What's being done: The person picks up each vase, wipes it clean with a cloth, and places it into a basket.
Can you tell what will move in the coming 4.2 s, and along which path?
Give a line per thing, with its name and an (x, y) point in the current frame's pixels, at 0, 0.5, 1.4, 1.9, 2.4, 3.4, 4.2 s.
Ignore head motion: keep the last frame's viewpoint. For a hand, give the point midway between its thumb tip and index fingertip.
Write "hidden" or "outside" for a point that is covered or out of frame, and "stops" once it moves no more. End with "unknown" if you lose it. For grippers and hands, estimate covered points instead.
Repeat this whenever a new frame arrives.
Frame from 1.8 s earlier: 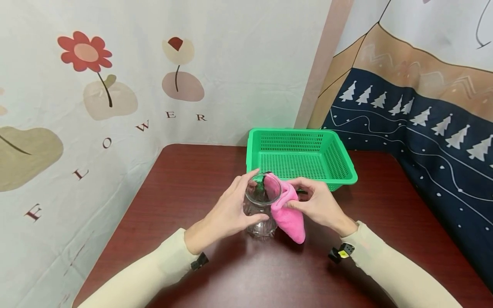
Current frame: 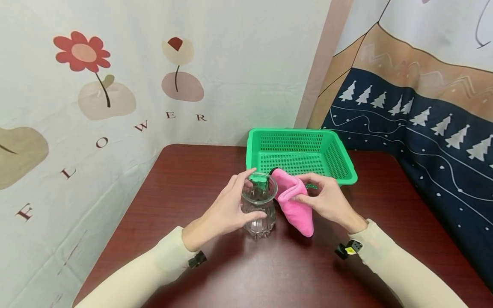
pink cloth: (293, 203) (282, 208) (279, 215) (284, 218) (289, 223) (286, 217) (284, 205)
right hand: (284, 189) (270, 193) (264, 201) (267, 207) (270, 210) (271, 203) (274, 192)

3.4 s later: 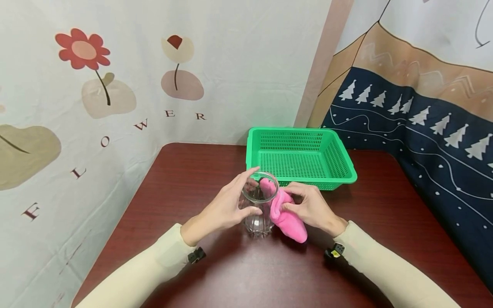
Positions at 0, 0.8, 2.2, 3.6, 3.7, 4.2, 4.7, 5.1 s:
pink cloth: (287, 216) (285, 203) (284, 212) (292, 224) stops
right hand: (271, 201) (274, 191) (270, 203) (274, 215) stops

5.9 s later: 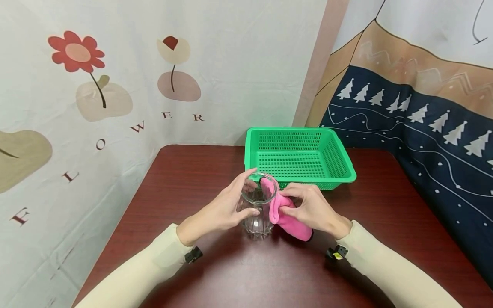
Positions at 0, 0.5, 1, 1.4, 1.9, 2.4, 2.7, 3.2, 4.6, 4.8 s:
pink cloth: (287, 216) (285, 212) (284, 211) (282, 211) (282, 215) (286, 220) (287, 223) (291, 227) (286, 220) (282, 215)
right hand: (270, 205) (270, 200) (271, 200) (270, 202) (270, 207) (272, 212) (272, 215) (273, 219) (270, 209) (268, 205)

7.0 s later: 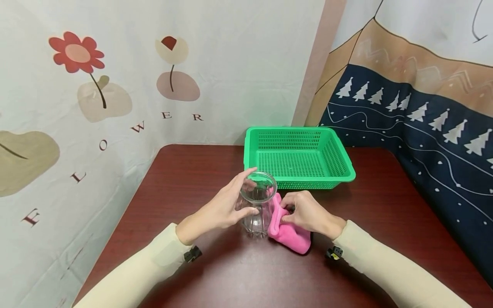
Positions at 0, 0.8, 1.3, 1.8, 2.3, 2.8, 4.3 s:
pink cloth: (287, 228) (288, 227) (284, 221) (279, 209) (281, 199) (289, 199) (293, 218)
right hand: (273, 218) (273, 217) (272, 210) (270, 197) (277, 190) (285, 190) (281, 221)

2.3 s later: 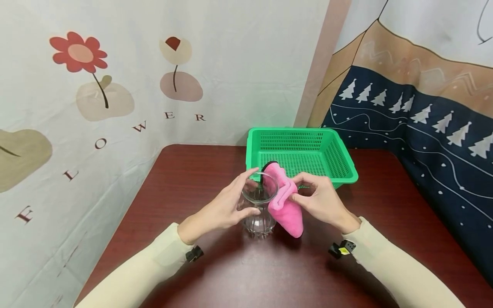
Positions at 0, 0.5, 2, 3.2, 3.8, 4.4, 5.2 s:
pink cloth: (284, 201) (292, 201) (295, 219) (301, 220) stops
right hand: (280, 191) (288, 191) (283, 222) (282, 208) (299, 181) (316, 165) (323, 159)

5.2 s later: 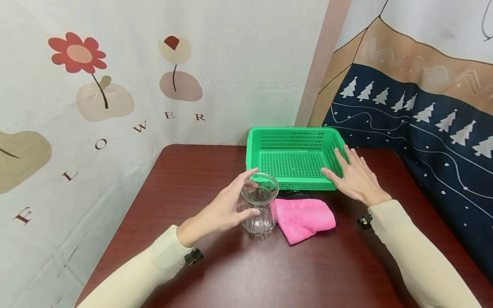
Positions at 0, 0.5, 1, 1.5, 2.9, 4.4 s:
clear glass vase: (260, 207) (259, 207) (260, 207) (259, 207) (262, 176) (290, 135)
left hand: (252, 191) (253, 191) (254, 200) (257, 208) (258, 181) (276, 140)

